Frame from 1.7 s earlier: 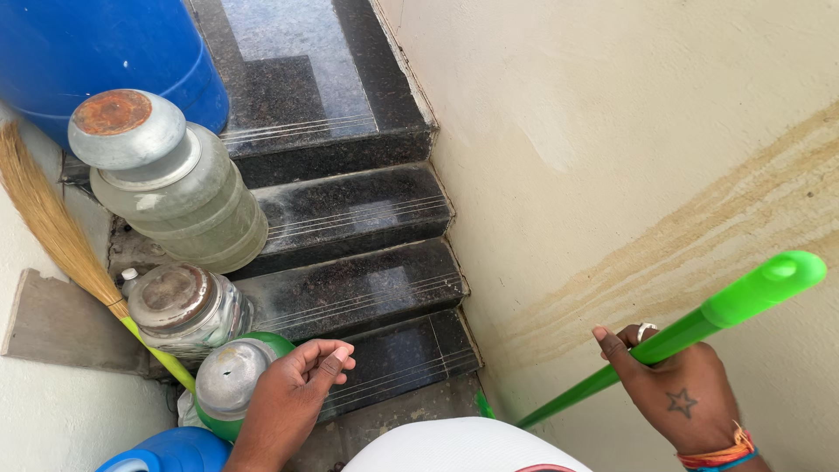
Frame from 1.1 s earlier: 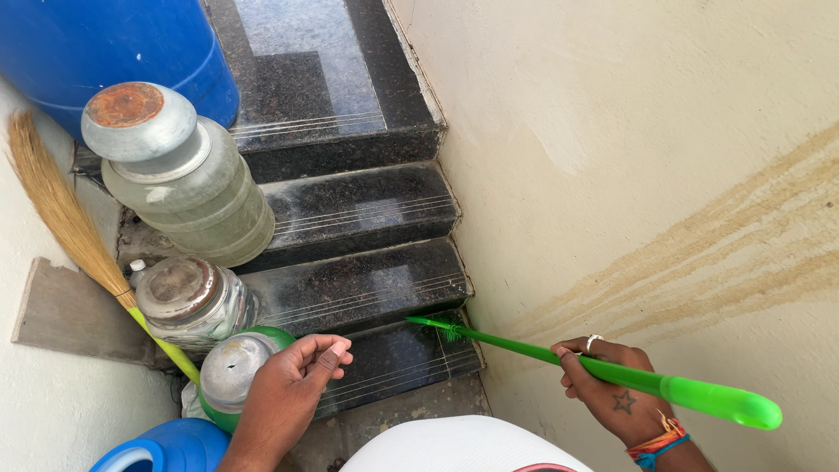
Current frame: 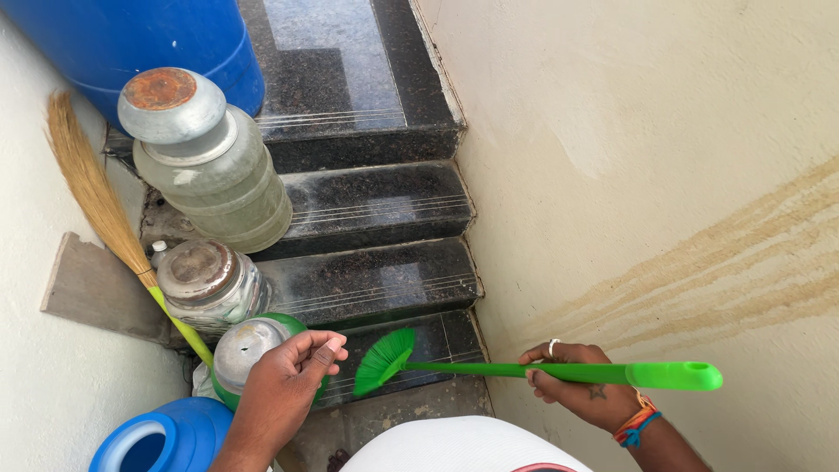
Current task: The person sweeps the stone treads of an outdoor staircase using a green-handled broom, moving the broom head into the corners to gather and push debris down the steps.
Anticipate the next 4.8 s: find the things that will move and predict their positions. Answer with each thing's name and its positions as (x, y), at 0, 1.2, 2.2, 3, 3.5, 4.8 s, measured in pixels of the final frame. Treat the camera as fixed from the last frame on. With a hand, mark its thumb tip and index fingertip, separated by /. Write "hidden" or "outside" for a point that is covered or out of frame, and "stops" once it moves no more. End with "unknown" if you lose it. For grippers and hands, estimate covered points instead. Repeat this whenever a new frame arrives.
green plastic long-handled broom: (544, 371) (469, 336) (504, 330) (523, 363) (582, 373) (555, 318)
left hand: (335, 340)/(339, 344) (318, 370)/(320, 373) (295, 381)/(297, 386) (304, 388)/(305, 392) (318, 377)/(320, 383) (294, 369)/(295, 369)
right hand: (533, 374)/(520, 361) (458, 339)/(462, 339) (465, 336)/(460, 340) (492, 360)/(485, 361) (536, 370)/(533, 372) (508, 327)/(508, 330)

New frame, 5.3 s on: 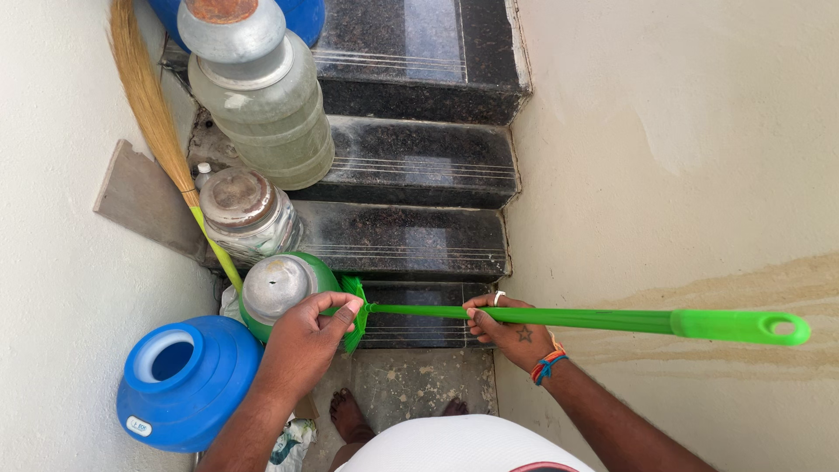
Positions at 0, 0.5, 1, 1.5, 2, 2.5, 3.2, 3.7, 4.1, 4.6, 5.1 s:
green plastic long-handled broom: (531, 316) (618, 303) (533, 316) (543, 318) (545, 305) (546, 297) (571, 338) (579, 312) (535, 335) (592, 334) (560, 322)
left hand: (354, 305)/(354, 302) (523, 444)/(595, 293) (474, 315)/(491, 256) (416, 335)/(445, 278) (359, 264)/(342, 254) (415, 269)/(414, 247) (366, 237)/(372, 239) (361, 272)/(364, 275) (363, 278)/(361, 277) (356, 281)/(352, 272) (354, 279)/(353, 274)
right hand: (473, 311)/(467, 307) (511, 315)/(510, 321) (481, 311)/(474, 311) (498, 309)/(497, 310) (496, 300)/(497, 301) (487, 295)/(482, 296) (526, 329)/(524, 326) (532, 306)/(528, 306) (484, 330)/(479, 327) (546, 323)/(548, 324) (506, 317)/(499, 313)

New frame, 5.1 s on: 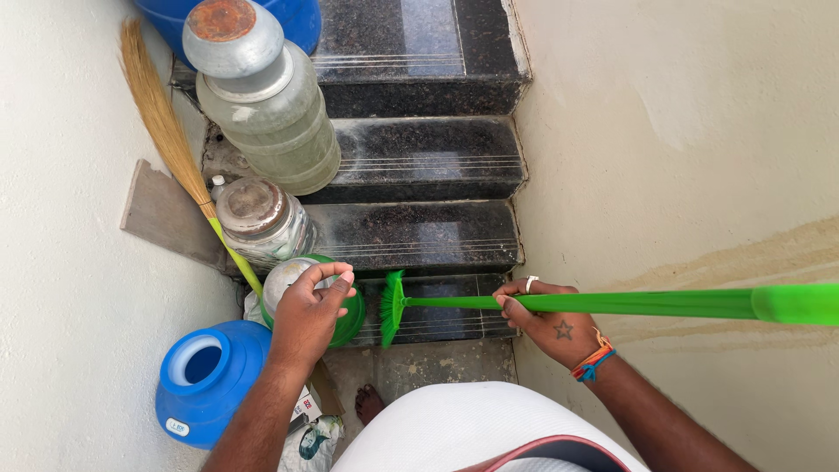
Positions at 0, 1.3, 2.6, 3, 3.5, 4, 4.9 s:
green plastic long-handled broom: (557, 303) (511, 291) (517, 309) (553, 332) (561, 294) (517, 279) (547, 298)
left hand: (347, 274)/(348, 269) (317, 276)/(333, 275) (318, 286)/(335, 283) (320, 288)/(337, 285) (332, 289)/(348, 285) (333, 290)/(349, 286) (345, 288)/(360, 285)
right hand: (502, 302)/(496, 297) (454, 296)/(453, 296) (461, 308)/(460, 303) (503, 317)/(506, 311) (507, 287)/(512, 284) (466, 285)/(468, 280) (501, 290)/(507, 289)

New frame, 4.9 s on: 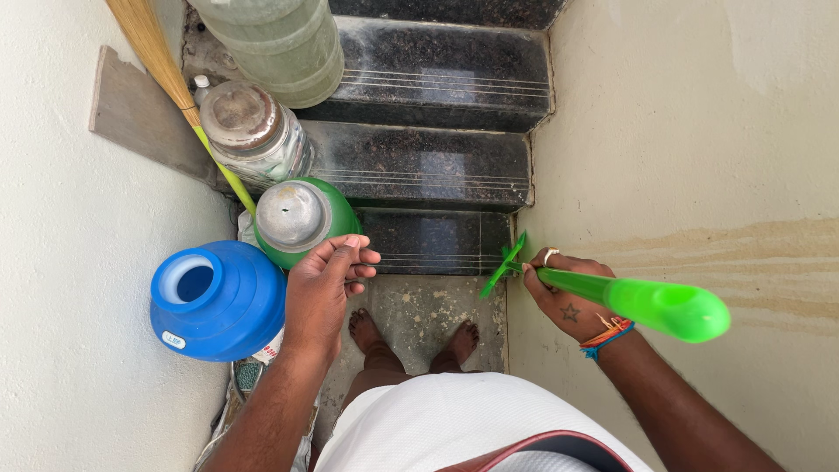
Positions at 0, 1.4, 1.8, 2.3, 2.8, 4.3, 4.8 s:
green plastic long-handled broom: (577, 283) (594, 297) (562, 287) (621, 305) (642, 270) (620, 266) (572, 291)
left hand: (351, 245)/(368, 243) (368, 237)/(379, 238) (367, 238)/(379, 240) (362, 244)/(376, 243) (377, 241)/(388, 243) (298, 216)/(318, 214) (301, 221)/(318, 223)
right hand: (525, 267)/(531, 266) (527, 284)/(526, 274) (493, 281)/(492, 271) (562, 289)/(563, 286) (587, 256)/(589, 261) (583, 239)/(576, 240) (528, 274)/(523, 263)

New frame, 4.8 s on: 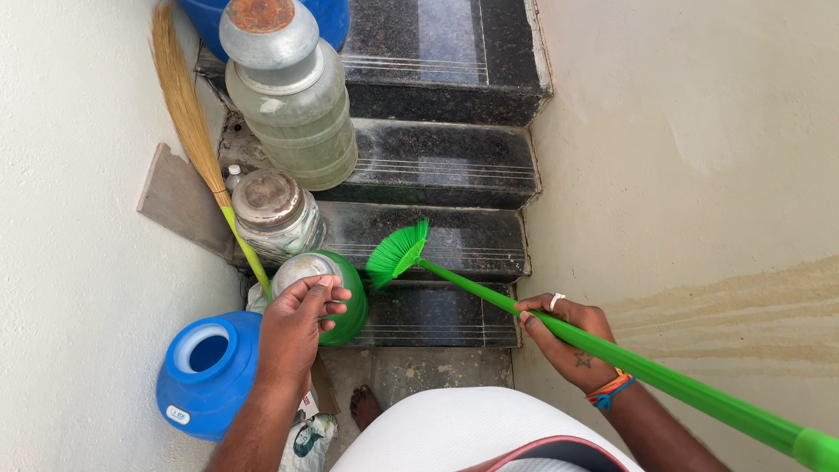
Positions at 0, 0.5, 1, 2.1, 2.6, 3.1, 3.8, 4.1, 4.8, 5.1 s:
green plastic long-handled broom: (564, 330) (598, 308) (554, 339) (575, 368) (628, 389) (624, 349) (651, 350) (635, 339) (639, 356) (648, 332)
left hand: (326, 281)/(339, 282) (320, 279)/(335, 279) (319, 281)/(334, 281) (342, 273)/(353, 276) (346, 274)/(355, 278) (353, 275)/(362, 279) (359, 282)/(370, 287) (360, 284)/(371, 289) (357, 291)/(369, 296) (358, 291)/(368, 296)
right hand: (524, 317)/(519, 308) (588, 299)/(574, 291) (496, 320)/(490, 308) (535, 346)/(532, 333) (608, 369)/(601, 358) (597, 328)/(593, 319) (647, 332)/(632, 327) (608, 310)/(605, 307) (621, 335)/(614, 333) (651, 314)/(636, 311)

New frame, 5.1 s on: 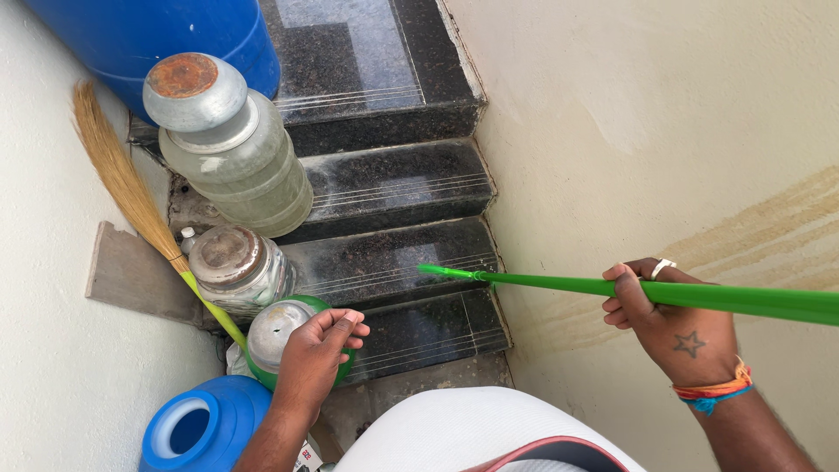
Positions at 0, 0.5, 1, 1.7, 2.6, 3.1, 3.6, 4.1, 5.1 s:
green plastic long-handled broom: (623, 290) (595, 330) (636, 290) (604, 334) (628, 290) (593, 345) (635, 282) (613, 269) (624, 248)
left hand: (350, 315)/(361, 320) (351, 316)/(362, 323) (357, 325)/(367, 330) (356, 329)/(367, 333) (357, 335)/(364, 341) (356, 338)/(363, 345) (339, 323)/(348, 327) (343, 260)/(352, 266) (328, 278)/(340, 282)
right hand: (620, 272)/(608, 274) (562, 316)/(562, 307) (632, 285)/(635, 279) (561, 324)/(553, 313) (628, 289)/(617, 279) (573, 343)/(569, 325) (653, 280)/(644, 271) (572, 250)/(568, 233) (598, 232)/(592, 222)

